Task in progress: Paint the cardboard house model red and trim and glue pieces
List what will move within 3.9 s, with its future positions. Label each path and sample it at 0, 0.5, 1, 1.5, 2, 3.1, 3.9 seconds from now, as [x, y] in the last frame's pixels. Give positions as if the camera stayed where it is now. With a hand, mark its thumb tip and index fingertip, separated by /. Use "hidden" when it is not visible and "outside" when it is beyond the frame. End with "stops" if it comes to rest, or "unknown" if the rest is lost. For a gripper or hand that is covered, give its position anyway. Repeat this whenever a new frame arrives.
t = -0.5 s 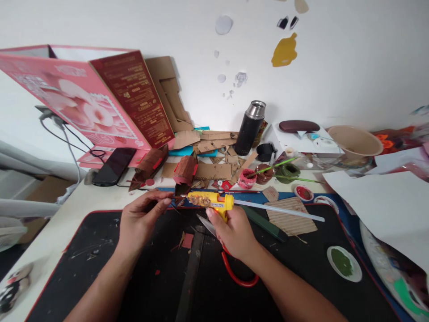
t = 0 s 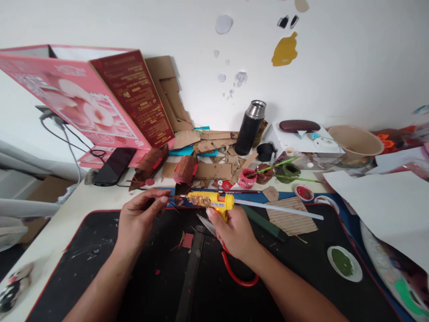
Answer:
left hand: [172, 196]/[166, 194] [164, 195]/[160, 190] [164, 195]/[159, 191] [165, 196]/[160, 193] [165, 195]/[159, 193] [163, 194]/[159, 195] [167, 193]/[164, 196]

